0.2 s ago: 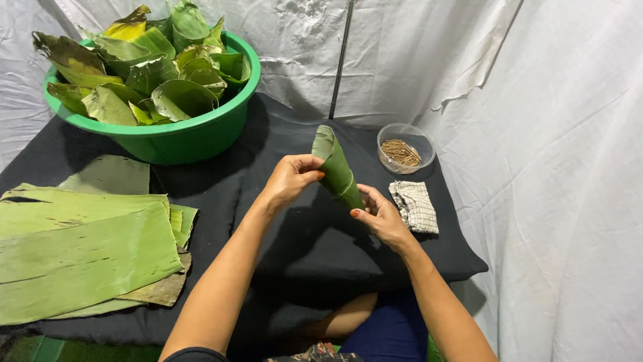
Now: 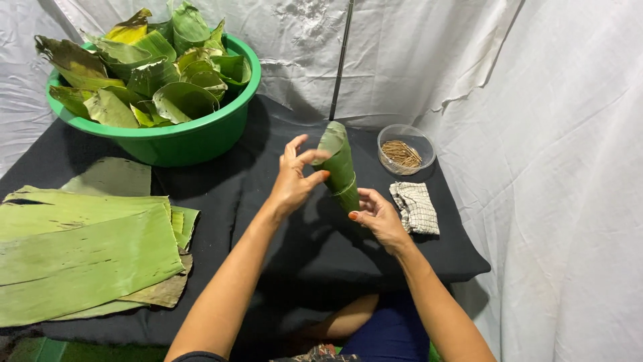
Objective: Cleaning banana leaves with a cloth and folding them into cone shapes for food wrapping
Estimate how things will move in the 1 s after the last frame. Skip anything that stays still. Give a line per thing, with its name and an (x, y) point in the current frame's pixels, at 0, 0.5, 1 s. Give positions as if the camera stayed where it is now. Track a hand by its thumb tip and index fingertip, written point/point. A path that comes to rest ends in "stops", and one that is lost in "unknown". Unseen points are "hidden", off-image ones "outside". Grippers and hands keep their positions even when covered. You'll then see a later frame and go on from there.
green banana leaf cone: (340, 169) (324, 176) (328, 184)
left hand: (330, 174)/(329, 157) (339, 191)/(326, 150) (324, 192)/(316, 162)
right hand: (349, 215)/(352, 190) (365, 179)/(362, 169) (364, 174)/(365, 173)

